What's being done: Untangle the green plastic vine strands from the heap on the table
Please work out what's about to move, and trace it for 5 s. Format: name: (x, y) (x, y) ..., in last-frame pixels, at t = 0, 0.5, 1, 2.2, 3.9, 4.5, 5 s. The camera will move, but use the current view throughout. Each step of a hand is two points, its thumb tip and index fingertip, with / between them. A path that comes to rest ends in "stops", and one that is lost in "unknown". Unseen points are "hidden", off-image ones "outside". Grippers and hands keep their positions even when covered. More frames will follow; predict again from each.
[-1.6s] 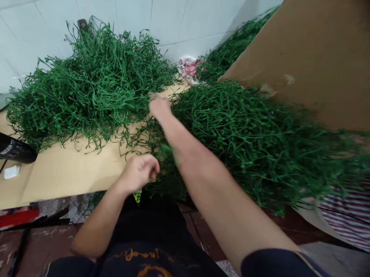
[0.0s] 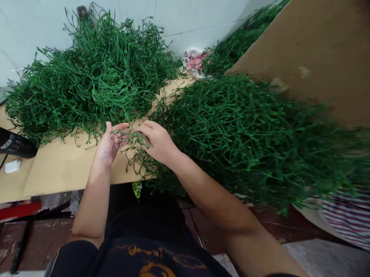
green plastic vine strand: (132, 136) (136, 133) (134, 133) (140, 124) (101, 116) hidden hidden
left hand: (108, 118)/(128, 127) (129, 132)/(131, 140) (137, 158)/(133, 172) (141, 119)/(141, 115) (91, 98)/(104, 95) (70, 109)/(72, 106) (147, 130)/(145, 133)
right hand: (141, 136)/(131, 135) (139, 126)/(138, 135) (135, 114)/(136, 122) (136, 123)/(136, 130) (111, 127)/(99, 112) (141, 109)/(148, 111) (141, 89)/(140, 104)

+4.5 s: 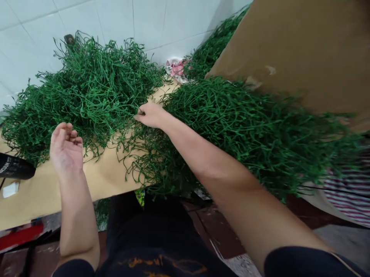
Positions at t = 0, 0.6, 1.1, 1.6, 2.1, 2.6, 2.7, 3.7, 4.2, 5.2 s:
tangled bunch of green vine strands: (136, 129) (138, 132) (135, 136) (142, 124) (150, 110) (141, 126) (141, 128) (138, 131) (135, 136) (140, 143)
left hand: (65, 128)/(67, 125) (139, 140)/(138, 142) (135, 151)/(134, 159) (151, 173)/(156, 186) (153, 153)/(151, 144) (149, 127)/(144, 133) (142, 132)/(140, 143) (134, 139)/(133, 148) (124, 138)/(116, 123) (144, 138)/(137, 138)
right hand: (133, 119)/(139, 121) (129, 104)/(130, 117) (134, 99)/(140, 110) unknown

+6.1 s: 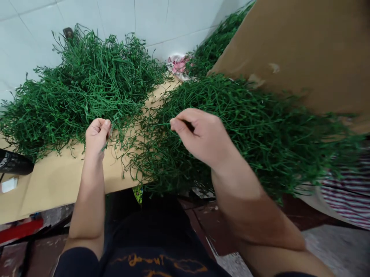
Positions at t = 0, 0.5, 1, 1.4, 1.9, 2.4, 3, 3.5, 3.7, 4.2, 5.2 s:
tangled bunch of green vine strands: (142, 129) (137, 134) (138, 131) (136, 128) (134, 135) (144, 128) (139, 133) (139, 133) (141, 131) (135, 133) (128, 128)
left hand: (110, 118)/(106, 127) (139, 127)/(133, 134) (134, 118)/(131, 126) (134, 119)/(129, 129) (131, 121)/(130, 129) (140, 118)/(136, 125) (145, 134)/(143, 126) (137, 130)/(141, 131) (143, 130)/(140, 128) (139, 126)/(134, 133) (114, 114)/(114, 123)
right hand: (170, 120)/(177, 129) (138, 128)/(147, 135) (140, 129)/(152, 139) (143, 126)/(149, 126) (136, 139)/(147, 145) (147, 131)/(156, 140) (139, 130)/(144, 136) (139, 130)/(145, 134) (139, 131)/(144, 136) (137, 135)/(149, 140) (170, 128)/(179, 138)

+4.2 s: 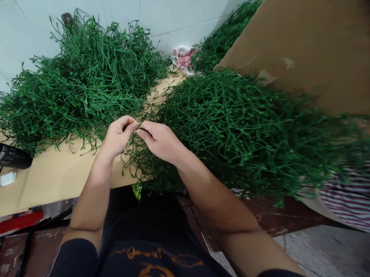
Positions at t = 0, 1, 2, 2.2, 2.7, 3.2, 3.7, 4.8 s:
tangled bunch of green vine strands: (136, 129) (129, 125) (115, 119) hidden hidden hidden hidden hidden
left hand: (141, 123)/(135, 129) (115, 109)/(114, 118) (103, 89)/(112, 104) (89, 89)/(97, 104) (114, 132)/(111, 140) (87, 211)/(85, 217) (92, 175)/(95, 175) (121, 135)/(126, 120)
right hand: (138, 132)/(150, 138) (173, 126)/(182, 136) (127, 151)/(137, 161) (157, 136)/(160, 147) (174, 106)/(176, 99) (112, 108)/(119, 95) (119, 120)/(120, 125) (126, 131)/(123, 123)

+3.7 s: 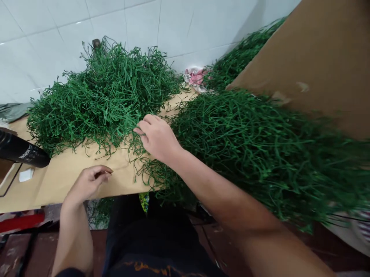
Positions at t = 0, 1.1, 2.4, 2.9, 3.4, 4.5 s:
green plastic vine sprig: (134, 138) (140, 136) (166, 123) (164, 122) (165, 116) (167, 117)
left hand: (108, 177)/(109, 178) (139, 141)/(144, 128) (156, 141)/(155, 135) (160, 123)/(158, 137) (163, 127)/(157, 144) (166, 110)/(161, 125)
right hand: (139, 127)/(138, 131) (146, 137)/(143, 130) (178, 101)/(179, 110) (159, 103)/(170, 113) (160, 92)/(173, 102) (160, 121)/(168, 118)

